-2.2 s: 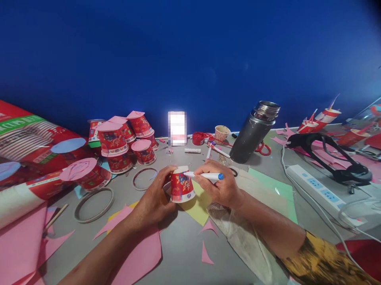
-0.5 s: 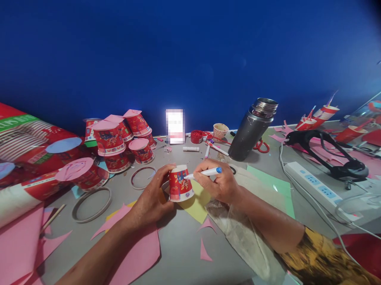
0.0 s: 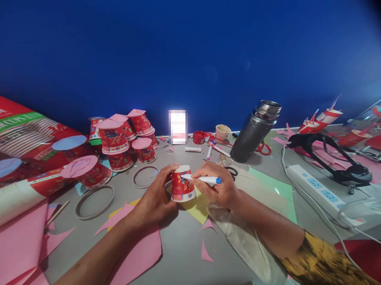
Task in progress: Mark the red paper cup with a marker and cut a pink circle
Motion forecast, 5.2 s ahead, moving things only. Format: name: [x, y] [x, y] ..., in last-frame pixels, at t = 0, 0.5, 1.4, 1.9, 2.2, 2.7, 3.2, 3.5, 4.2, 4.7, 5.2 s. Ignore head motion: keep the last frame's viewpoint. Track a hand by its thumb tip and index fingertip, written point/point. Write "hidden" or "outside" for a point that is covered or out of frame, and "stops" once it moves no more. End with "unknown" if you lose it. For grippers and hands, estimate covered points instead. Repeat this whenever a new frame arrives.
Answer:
red paper cup: [183, 184] [183, 184] [182, 182] [180, 176] [177, 171] [176, 173] [157, 176] [165, 176] [175, 180] [192, 185] [195, 205]
white marker with blue end: [204, 179] [204, 176] [209, 169] [203, 169] [202, 168] [197, 179] [201, 172] [201, 171] [195, 180] [206, 164] [202, 174]
left hand: [179, 199]/[180, 168] [179, 199]/[182, 169] [177, 198]/[179, 167] [181, 193]/[172, 167] [179, 187]/[167, 163] [181, 189]/[170, 162] [145, 162]/[170, 172] [143, 162]/[173, 169] [186, 196]/[170, 162] [174, 184]/[174, 162] [190, 215]/[202, 182]
right hand: [193, 179]/[192, 182] [197, 175]/[196, 179] [201, 168]/[199, 172] [192, 178]/[193, 169] [193, 177]/[192, 168] [190, 182]/[188, 182] [192, 181]/[191, 172] [192, 179]/[191, 169] [191, 185]/[186, 184] [198, 168]/[198, 162] [191, 182]/[192, 176]

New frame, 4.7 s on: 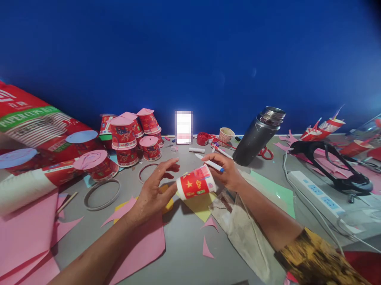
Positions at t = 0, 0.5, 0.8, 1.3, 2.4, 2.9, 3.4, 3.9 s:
red paper cup: [196, 183] [198, 201] [188, 185] stops
white marker with blue end: [210, 163] [206, 173] [218, 159] [209, 191] [208, 191] [207, 194] [210, 190] [215, 187]
left hand: [179, 181]/[179, 160] [193, 211]/[207, 179] [181, 197]/[190, 166] [185, 193]/[187, 167] [186, 195]/[189, 170] [188, 196]/[189, 170] [189, 197]/[190, 170] [184, 197]/[189, 169]
right hand: [202, 166]/[202, 161] [195, 180]/[195, 174] [213, 158]/[207, 158] [201, 190]/[199, 192] [200, 189]/[198, 194] [199, 192]/[197, 198] [200, 188]/[199, 193] [207, 186]/[205, 192]

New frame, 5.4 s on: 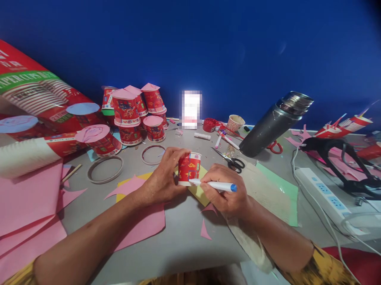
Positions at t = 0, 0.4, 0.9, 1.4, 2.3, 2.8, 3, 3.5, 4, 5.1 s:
white marker with blue end: [213, 184] [217, 181] [219, 180] [218, 182] [217, 182] [217, 181] [214, 182] [221, 177] stops
right hand: [203, 183]/[202, 189] [209, 177]/[208, 184] [210, 176]/[209, 183] [208, 178]/[207, 184] [206, 180]/[205, 185] [207, 180]/[205, 183] [204, 180]/[202, 185] [211, 174]/[210, 181] stops

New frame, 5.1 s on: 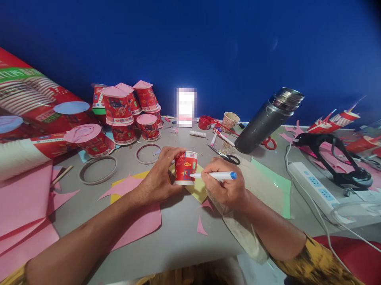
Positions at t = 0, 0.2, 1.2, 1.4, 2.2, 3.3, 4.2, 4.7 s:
right hand: [204, 173]/[203, 179] [202, 175]/[203, 182] [204, 174]/[203, 180] [203, 175]/[201, 182] [208, 170]/[207, 176] [200, 179]/[199, 186] [202, 178]/[201, 184] [201, 177]/[201, 184]

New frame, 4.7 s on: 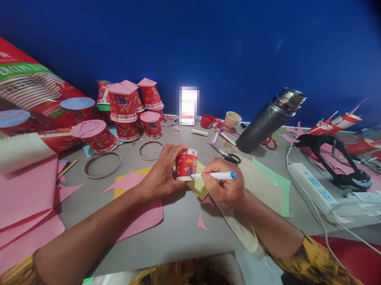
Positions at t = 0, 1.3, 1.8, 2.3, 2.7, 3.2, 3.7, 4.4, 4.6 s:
white marker with blue end: [214, 176] [220, 168] [220, 168] [219, 171] [220, 169] [213, 173] [213, 175] [212, 174] [220, 163]
right hand: [203, 174]/[204, 179] [211, 165]/[209, 170] [211, 165]/[210, 172] [210, 168]/[209, 176] [210, 165]/[209, 171] [204, 169]/[202, 175] [203, 173]/[203, 179] [202, 172]/[202, 179] [210, 162]/[207, 162]

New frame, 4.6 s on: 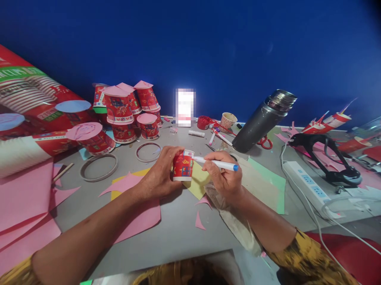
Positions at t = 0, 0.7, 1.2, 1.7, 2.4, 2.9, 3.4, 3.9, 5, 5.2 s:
red paper cup: [183, 165] [184, 163] [174, 153] [170, 161] [172, 166] [165, 167] [177, 168] [182, 156] [167, 146] [168, 149]
white marker with blue end: [215, 163] [210, 151] [205, 154] [204, 157] [215, 156] [209, 162] [207, 168] [203, 166] [205, 158] [205, 158]
left hand: [183, 179]/[188, 152] [180, 176]/[183, 148] [163, 142]/[177, 148] [161, 142]/[177, 152] [164, 145]/[182, 154] [160, 143]/[175, 156] [169, 145]/[178, 156] [187, 165]/[176, 143] [167, 154]/[153, 138] [167, 159]/[154, 139]
right hand: [206, 162]/[203, 162] [204, 153]/[201, 149] [200, 156]/[196, 152] [199, 158]/[194, 154] [209, 154]/[205, 153] [201, 164]/[198, 162] [196, 165]/[195, 168] [195, 159]/[196, 163] [219, 140]/[218, 138] [224, 142]/[220, 142]

